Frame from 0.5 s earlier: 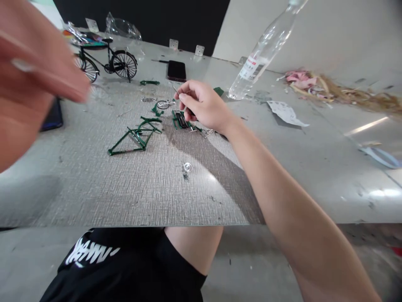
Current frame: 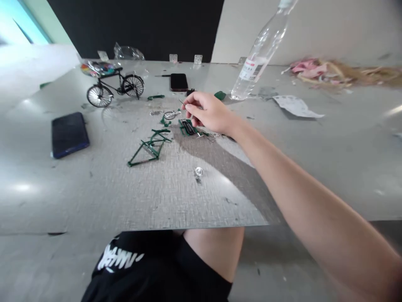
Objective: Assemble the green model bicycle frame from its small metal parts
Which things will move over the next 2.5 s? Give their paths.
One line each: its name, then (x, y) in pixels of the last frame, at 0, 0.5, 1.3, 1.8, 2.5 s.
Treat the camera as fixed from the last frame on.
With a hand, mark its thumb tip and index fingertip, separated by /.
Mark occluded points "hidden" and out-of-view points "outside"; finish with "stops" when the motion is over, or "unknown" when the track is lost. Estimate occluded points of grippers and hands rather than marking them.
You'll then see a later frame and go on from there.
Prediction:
green model bicycle frame: (151, 147) (151, 147) (155, 138) (157, 127) (160, 132)
small screwdriver: (188, 110) (184, 129) (185, 126) (189, 120) (186, 121)
right hand: (182, 106)/(184, 110) (170, 136)/(168, 130) (170, 129)/(174, 131) (168, 117)/(174, 127) (164, 129)/(162, 125)

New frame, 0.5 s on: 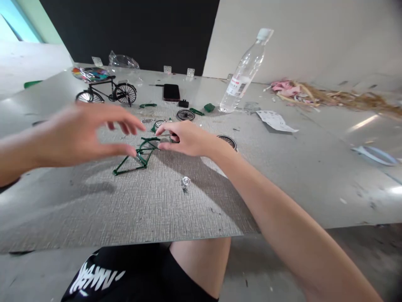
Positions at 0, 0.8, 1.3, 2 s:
green model bicycle frame: (139, 156) (145, 146) (146, 136) (149, 142)
small screwdriver: (174, 138) (175, 135) (178, 129) (175, 130)
left hand: (136, 157)/(137, 135) (148, 158)/(152, 135) (148, 153)/(147, 116) (148, 156)/(160, 125)
right hand: (160, 145)/(159, 138) (160, 137)/(165, 140) (157, 127)/(164, 136) (153, 139)/(152, 134)

